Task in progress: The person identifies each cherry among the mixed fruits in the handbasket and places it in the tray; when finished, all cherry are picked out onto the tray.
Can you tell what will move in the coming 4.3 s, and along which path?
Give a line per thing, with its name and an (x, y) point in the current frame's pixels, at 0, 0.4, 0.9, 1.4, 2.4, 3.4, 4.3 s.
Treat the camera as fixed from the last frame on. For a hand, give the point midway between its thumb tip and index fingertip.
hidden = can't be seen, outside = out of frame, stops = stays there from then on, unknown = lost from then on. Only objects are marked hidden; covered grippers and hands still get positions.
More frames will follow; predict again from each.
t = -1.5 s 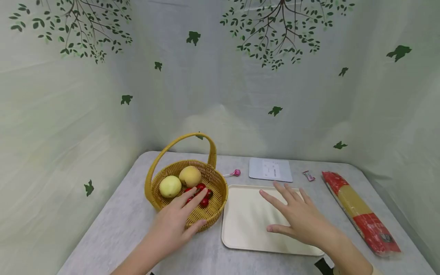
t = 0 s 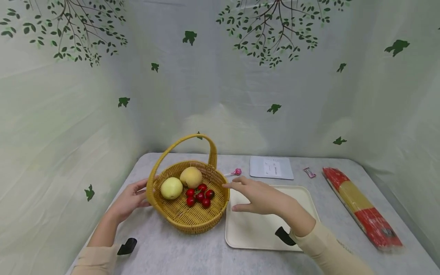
dark red cherry: (202, 188) (202, 188) (202, 188) hidden hidden (204, 184) (227, 174)
right hand: (222, 198) (209, 191) (195, 185) (189, 188) (191, 192) (197, 186) (216, 176)

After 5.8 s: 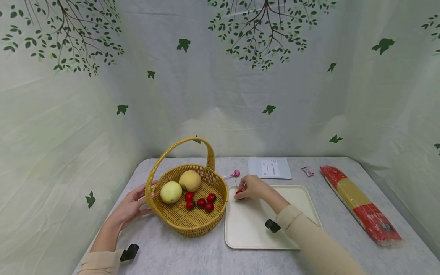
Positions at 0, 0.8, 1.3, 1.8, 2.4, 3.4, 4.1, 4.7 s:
right hand: (232, 195) (232, 196) (231, 197) (231, 191) (205, 181) (195, 197) (195, 198) (200, 197)

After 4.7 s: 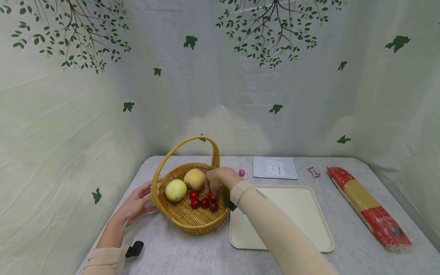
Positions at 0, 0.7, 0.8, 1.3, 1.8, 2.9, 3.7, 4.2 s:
red cherry: (211, 195) (211, 193) (211, 192) (212, 190) (217, 182) (251, 186) (254, 194) (254, 195)
right hand: (205, 196) (206, 197) (205, 196) (205, 192) (211, 185) (242, 188) (245, 195) (245, 196)

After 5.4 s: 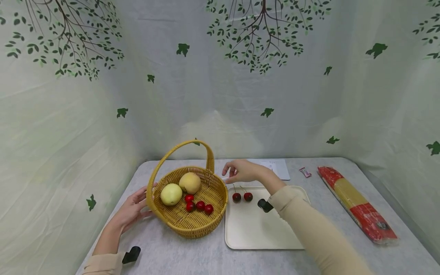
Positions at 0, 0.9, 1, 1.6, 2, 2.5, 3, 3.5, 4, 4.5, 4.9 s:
red cherry: (208, 209) (208, 209) (208, 209) (205, 204) (203, 201) (200, 197) (214, 184) (237, 181) (255, 188) (260, 194) (260, 196)
right hand: (219, 180) (195, 205) (194, 206) (193, 210) (192, 207) (190, 198) (205, 188) (229, 184) (247, 191) (252, 196) (251, 197)

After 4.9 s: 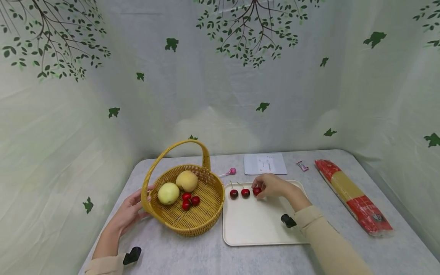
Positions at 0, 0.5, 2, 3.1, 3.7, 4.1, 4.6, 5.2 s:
red cherry: (195, 201) (195, 201) (195, 201) (195, 201) (194, 201) (194, 200) (200, 191) (211, 188)
right hand: (248, 194) (247, 194) (195, 182) (186, 200) (185, 202) (188, 200) (192, 195) (202, 191)

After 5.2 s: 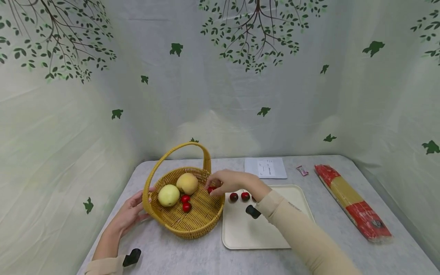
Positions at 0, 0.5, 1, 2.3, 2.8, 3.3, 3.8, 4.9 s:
red cherry: (212, 190) (229, 182) (249, 182) (271, 192) (268, 196) stops
right hand: (203, 193) (220, 184) (240, 183) (261, 193) (258, 197) (257, 190) (236, 183) (184, 196)

